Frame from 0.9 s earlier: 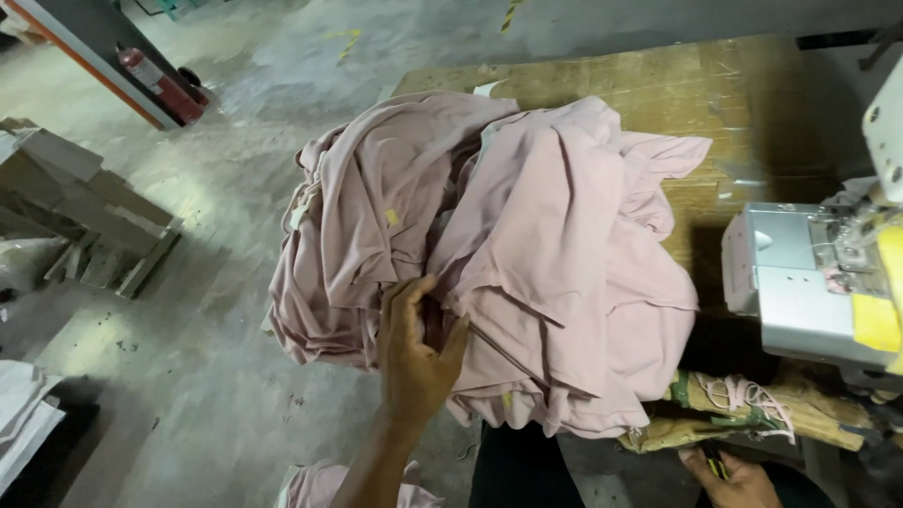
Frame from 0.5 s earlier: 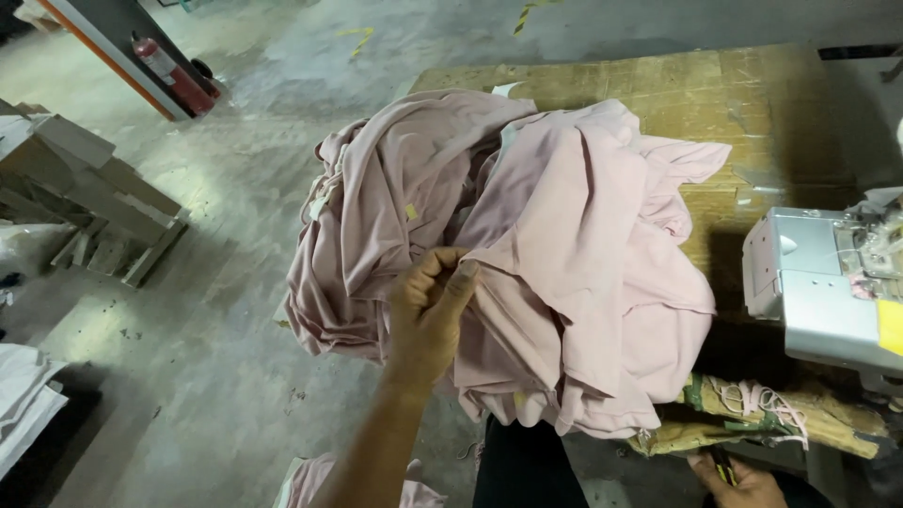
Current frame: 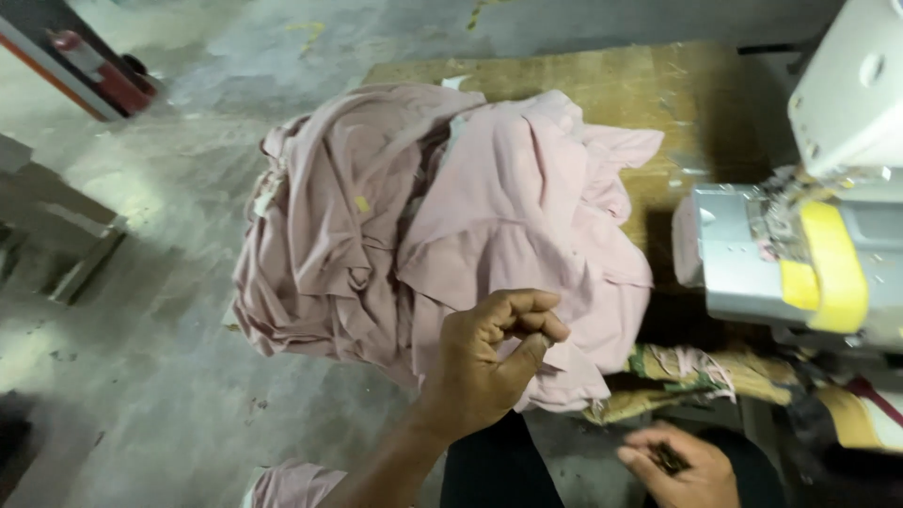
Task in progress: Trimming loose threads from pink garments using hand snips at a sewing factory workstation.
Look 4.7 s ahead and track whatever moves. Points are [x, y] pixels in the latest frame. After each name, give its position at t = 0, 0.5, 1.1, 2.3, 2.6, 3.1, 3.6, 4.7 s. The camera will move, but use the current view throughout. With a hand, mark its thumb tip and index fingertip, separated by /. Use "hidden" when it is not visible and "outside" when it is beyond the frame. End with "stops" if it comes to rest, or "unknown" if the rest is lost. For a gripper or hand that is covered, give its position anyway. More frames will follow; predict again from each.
pink T-shirt: [519, 261] [511, 257] [520, 258] [431, 266] [452, 265] [448, 268] [449, 271] [443, 295]
black and yellow thread snips: [669, 459] [627, 324] [660, 342] [715, 438] [667, 453] [629, 446] [682, 404] [649, 361]
left hand: [546, 335]/[554, 300] [561, 305]/[561, 294] [525, 327]/[534, 315] [117, 85]/[100, 112] [532, 415]/[533, 394] [547, 395]/[547, 393] [584, 438]/[573, 429] [518, 431]/[540, 448]
right hand: [624, 446]/[625, 453] [579, 315]/[594, 289] [614, 321]/[601, 317] [666, 422]/[664, 412] [625, 443]/[625, 432] [586, 445]/[603, 394] [635, 385]/[624, 378] [614, 362]/[627, 394]

